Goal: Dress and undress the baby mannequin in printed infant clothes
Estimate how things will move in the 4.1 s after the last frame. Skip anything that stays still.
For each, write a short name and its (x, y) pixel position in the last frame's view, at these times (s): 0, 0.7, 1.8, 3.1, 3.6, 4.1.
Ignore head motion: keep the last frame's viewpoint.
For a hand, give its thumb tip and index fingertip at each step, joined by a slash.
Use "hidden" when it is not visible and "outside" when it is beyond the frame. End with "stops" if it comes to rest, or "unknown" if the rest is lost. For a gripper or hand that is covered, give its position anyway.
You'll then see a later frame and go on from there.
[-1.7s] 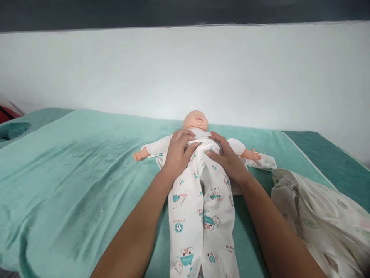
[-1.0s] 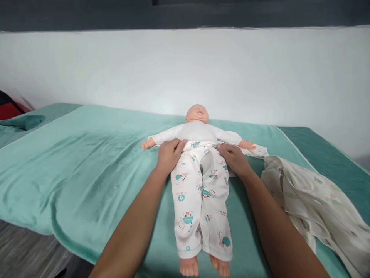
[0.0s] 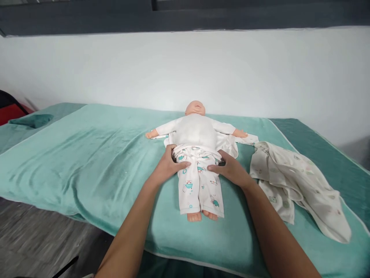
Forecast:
white baby pants with teal print: (199, 179) (199, 187) (199, 200) (197, 182) (176, 179) (165, 188)
left hand: (189, 161)/(179, 150) (189, 191)/(183, 170) (188, 208)/(192, 187) (183, 119)/(146, 119) (161, 120)/(165, 101) (165, 154)/(161, 140)
right hand: (207, 165)/(215, 162) (213, 196)/(213, 181) (202, 211)/(204, 210) (230, 121)/(266, 111) unknown

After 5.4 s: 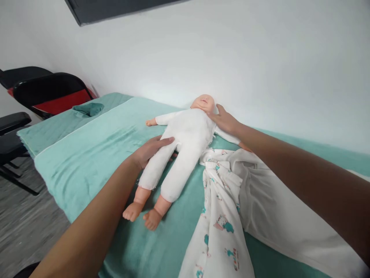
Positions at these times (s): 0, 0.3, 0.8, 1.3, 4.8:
white baby pants with teal print: (219, 224) outside outside hidden hidden
white baby shirt with teal print: (283, 208) (318, 232) hidden hidden hidden
left hand: (175, 136)/(176, 140) (215, 195)/(198, 195) outside unknown
right hand: (208, 111)/(212, 107) (265, 145)/(276, 154) unknown

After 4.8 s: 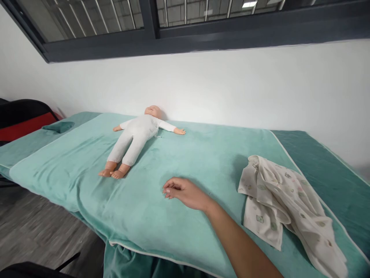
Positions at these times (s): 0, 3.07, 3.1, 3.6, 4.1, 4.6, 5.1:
cream baby shirt with faint print: (261, 205) (261, 205) (261, 205) (261, 205) (255, 172) (198, 147) (160, 159)
cream baby pants with faint print: (304, 212) (314, 210) (314, 209) (345, 178) (347, 89) (245, 171) (323, 249)
right hand: (165, 189)/(164, 192) (302, 175)/(302, 182) (306, 172)/(307, 178) outside outside (206, 187)/(212, 174) (271, 214)/(270, 201)

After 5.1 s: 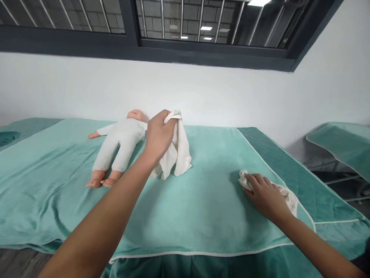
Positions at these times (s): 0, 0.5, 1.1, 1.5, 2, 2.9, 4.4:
cream baby shirt with faint print: (175, 151) (182, 160) (186, 169) (204, 175) (193, 173) (186, 166) (187, 163)
left hand: (175, 115)/(172, 126) (195, 120)/(194, 126) (194, 129)/(187, 130) (195, 119)/(188, 128) (174, 131)/(182, 128) (165, 148)/(166, 141) (178, 145)/(171, 139)
right hand: (248, 185)/(245, 176) (195, 147)/(198, 137) (201, 140)/(206, 139) (213, 160)/(208, 155) (216, 144)/(214, 145) (207, 144)/(204, 138) (198, 146)/(201, 142)

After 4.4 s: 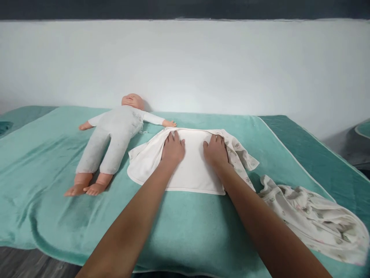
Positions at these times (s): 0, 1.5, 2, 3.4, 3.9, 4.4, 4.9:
left hand: (182, 140)/(174, 131) (187, 151)/(179, 141) (187, 156)/(183, 146) (187, 155)/(185, 147) (186, 153)/(186, 147) unknown
right hand: (207, 142)/(212, 136) (201, 148)/(207, 139) (198, 166)/(203, 153) (247, 149)/(245, 144) (226, 168)/(220, 158) (240, 155)/(238, 151) (229, 160)/(226, 155)

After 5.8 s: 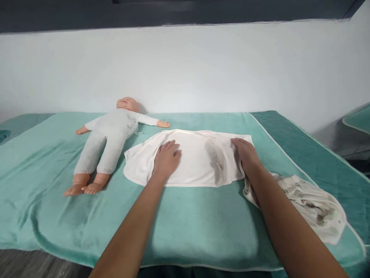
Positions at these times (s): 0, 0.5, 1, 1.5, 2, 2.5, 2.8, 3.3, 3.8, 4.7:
right hand: (231, 140)/(230, 142) (224, 151)/(223, 145) (226, 160)/(227, 151) (201, 154)/(205, 144) (210, 141)/(207, 136) (208, 133)/(214, 134) (208, 132)/(213, 137) (209, 134)/(212, 131) (201, 138)/(203, 131) (198, 139)/(201, 130)

